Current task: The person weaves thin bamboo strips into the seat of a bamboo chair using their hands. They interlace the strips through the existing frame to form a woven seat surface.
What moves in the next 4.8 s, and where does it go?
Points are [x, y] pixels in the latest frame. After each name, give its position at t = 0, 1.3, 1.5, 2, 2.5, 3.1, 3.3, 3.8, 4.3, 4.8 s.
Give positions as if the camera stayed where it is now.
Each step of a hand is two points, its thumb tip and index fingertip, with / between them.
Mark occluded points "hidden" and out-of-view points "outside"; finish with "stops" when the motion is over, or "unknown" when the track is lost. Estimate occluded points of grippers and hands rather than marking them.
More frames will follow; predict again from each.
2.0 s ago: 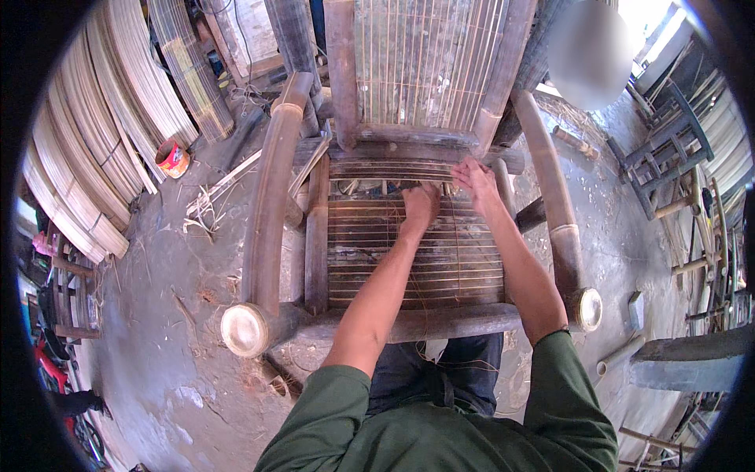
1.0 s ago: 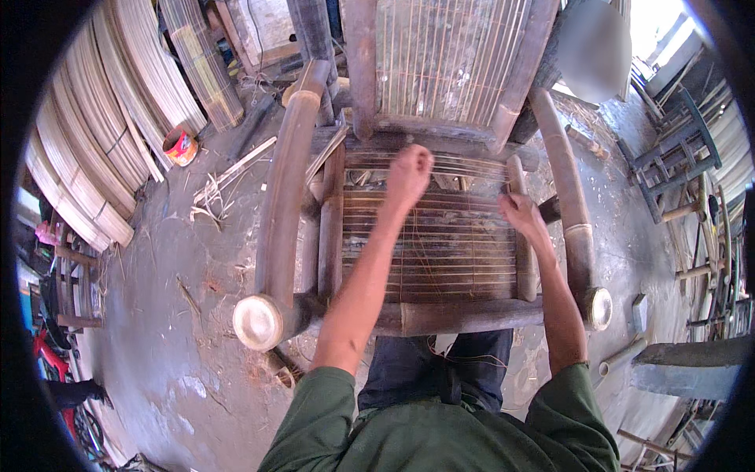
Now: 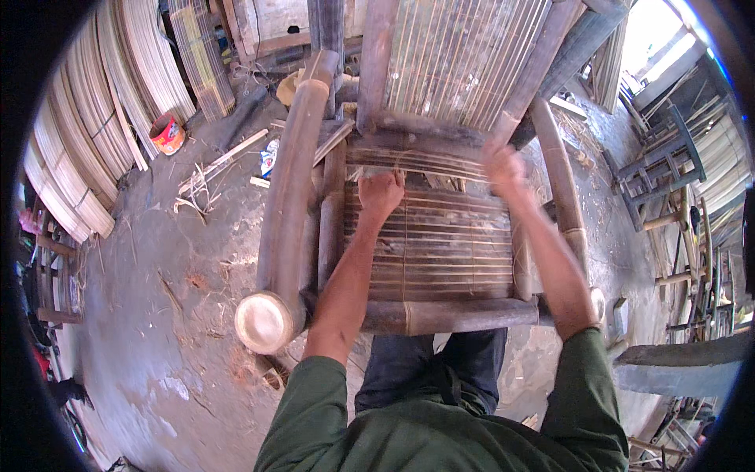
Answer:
thin bamboo binding strip: [442, 159] [431, 172] [463, 158] [523, 170] [536, 172] [406, 163] [402, 174] [407, 174] [442, 180] hidden
left hand: [401, 180]/[389, 188] [397, 169]/[396, 180] [396, 170]/[389, 171] [427, 194]/[420, 187] [419, 178]/[410, 182] [400, 155]/[393, 161] [397, 181]/[386, 186] [388, 189]/[385, 191] [396, 183]/[389, 188] [448, 191]/[442, 189]
right hand: [493, 150]/[498, 141] [459, 171]/[459, 165] [548, 151]/[541, 153] [655, 162]/[634, 171] [665, 153]/[668, 153] [410, 165]/[409, 167] [416, 145]/[412, 156] [433, 154]/[427, 161] [491, 185]/[494, 183] [506, 383]/[496, 383]

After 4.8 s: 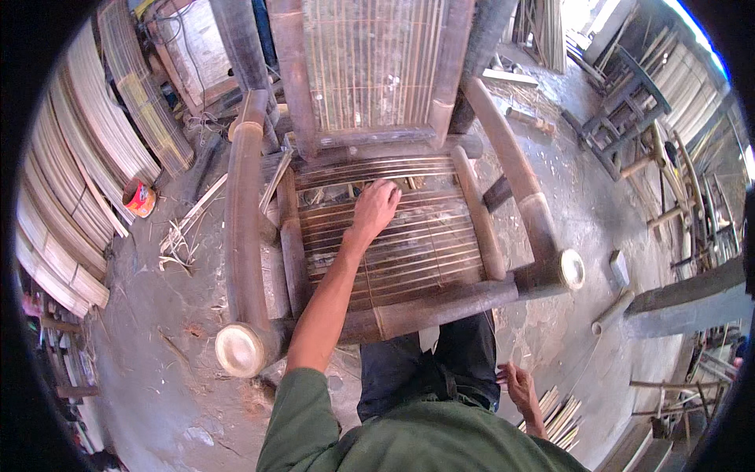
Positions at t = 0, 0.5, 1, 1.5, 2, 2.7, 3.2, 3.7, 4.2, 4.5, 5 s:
thin bamboo binding strip: [497, 354] [493, 343] [481, 330] [475, 326] [477, 326] [478, 327] [477, 324] [479, 321] [460, 217] [420, 185] [413, 182]
dark flat bamboo slat: hidden hidden hidden [375, 178] [375, 178] [378, 180] [375, 182] [373, 186] [372, 191] [380, 188] [369, 196]
left hand: [400, 192]/[395, 191] [434, 189]/[414, 190] [431, 200]/[417, 182] [401, 184]/[393, 171] [429, 194]/[420, 183] [435, 193]/[415, 188] [397, 193]/[389, 176] [395, 179]/[388, 179] [393, 179]/[388, 185] [404, 178]/[398, 185] [400, 183]/[395, 184]
right hand: [507, 365]/[499, 367] [498, 364]/[495, 357] [488, 349]/[487, 345] [479, 340]/[484, 339] [479, 332]/[484, 339] [480, 328]/[482, 339] [479, 327]/[482, 339] [480, 325]/[482, 335] [461, 212]/[464, 225] [416, 167]/[424, 168] [414, 170]/[415, 177]

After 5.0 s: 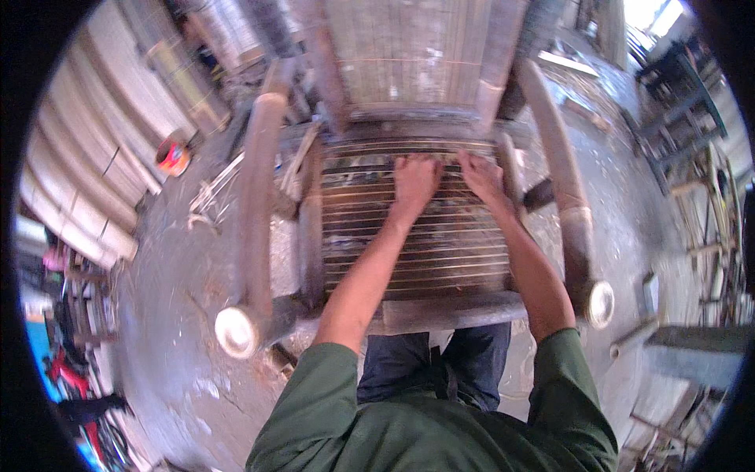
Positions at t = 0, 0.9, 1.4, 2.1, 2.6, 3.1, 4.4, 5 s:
thin bamboo binding strip: [458, 165] [460, 167] [462, 168] [460, 175] [476, 157] [464, 163] [613, 250] [495, 241]
left hand: [442, 165]/[436, 165] [374, 165]/[366, 169] [439, 164]/[430, 165] [443, 168]/[441, 171] [466, 186]/[451, 167] [449, 163]/[440, 165] [455, 163]/[451, 165] [512, 303]/[515, 292]
right hand: [460, 153]/[460, 160] [467, 162]/[472, 172] [465, 164]/[470, 174] [462, 179]/[471, 176] [499, 151]/[495, 149] [474, 159]/[478, 158] unknown

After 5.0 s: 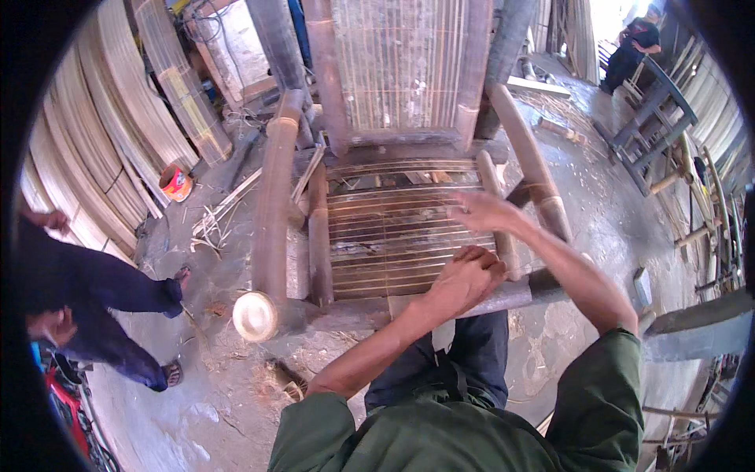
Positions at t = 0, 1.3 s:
thin bamboo binding strip: [472, 234] [434, 183]
left hand: [495, 282]/[496, 273] [429, 183]/[425, 186]
right hand: [458, 212]/[459, 196] [449, 176]/[452, 172]

